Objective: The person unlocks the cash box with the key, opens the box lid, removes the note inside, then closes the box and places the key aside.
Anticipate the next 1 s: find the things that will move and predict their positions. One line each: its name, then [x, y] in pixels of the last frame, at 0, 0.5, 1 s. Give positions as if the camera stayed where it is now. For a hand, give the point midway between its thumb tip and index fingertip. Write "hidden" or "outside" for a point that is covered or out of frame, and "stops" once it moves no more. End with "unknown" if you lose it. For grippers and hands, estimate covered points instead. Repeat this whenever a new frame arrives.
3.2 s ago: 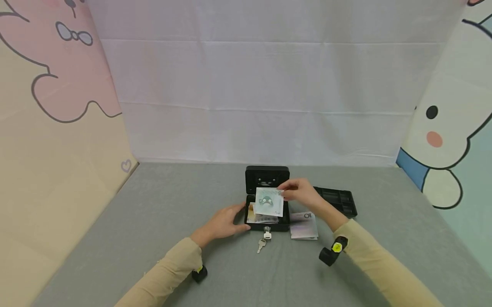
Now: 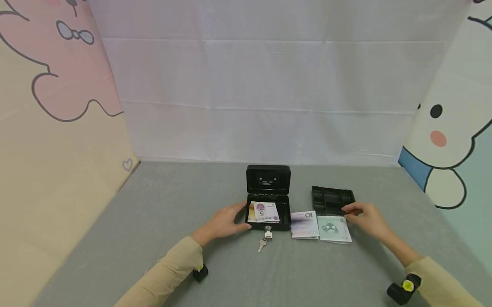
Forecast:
right hand: [343, 214] [333, 204] [303, 199]

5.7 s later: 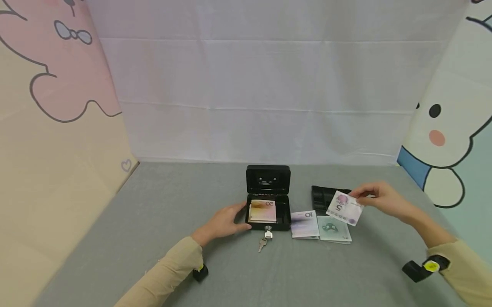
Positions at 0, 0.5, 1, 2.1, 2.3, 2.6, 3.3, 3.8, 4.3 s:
purple 5 banknote: [344, 208] [374, 224] [371, 231] [366, 233] stops
right hand: [351, 198] [377, 212] [370, 220] [365, 213] [360, 207] [343, 203] [284, 204] [269, 210] [269, 208]

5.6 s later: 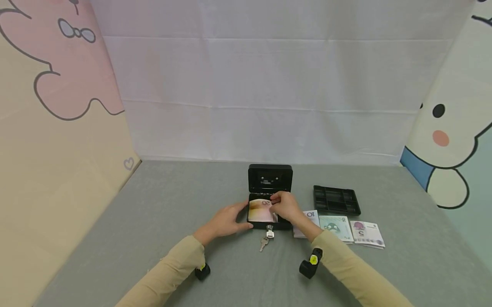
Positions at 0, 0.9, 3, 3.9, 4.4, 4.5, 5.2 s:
orange-pink 20 banknote: [262, 210] [263, 210] [320, 244] [312, 257] stops
right hand: [269, 205] [271, 201] [328, 229] [319, 244] [321, 245] [322, 244] [302, 215]

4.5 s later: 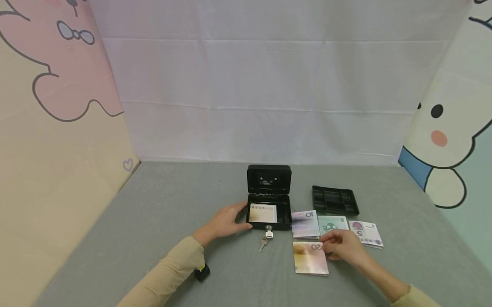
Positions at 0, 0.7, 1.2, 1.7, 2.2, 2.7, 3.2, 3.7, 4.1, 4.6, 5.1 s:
cream-yellow banknote: [263, 213] [263, 213] [263, 213] [263, 213] [263, 213] [263, 213] [264, 213] [263, 212] [263, 211] [273, 204] [300, 207]
right hand: [320, 244] [301, 215] [276, 207] [269, 210] [271, 209] [270, 209] [270, 207] [271, 206] [272, 203] [284, 195] [313, 199]

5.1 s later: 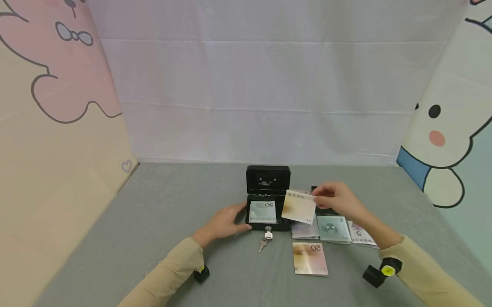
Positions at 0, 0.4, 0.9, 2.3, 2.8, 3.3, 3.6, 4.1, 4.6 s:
cream-yellow banknote: [299, 207] [319, 218] [346, 247] [340, 264] stops
right hand: [312, 199] [333, 209] [357, 236] [351, 236] [316, 214] [278, 207] [271, 207] stops

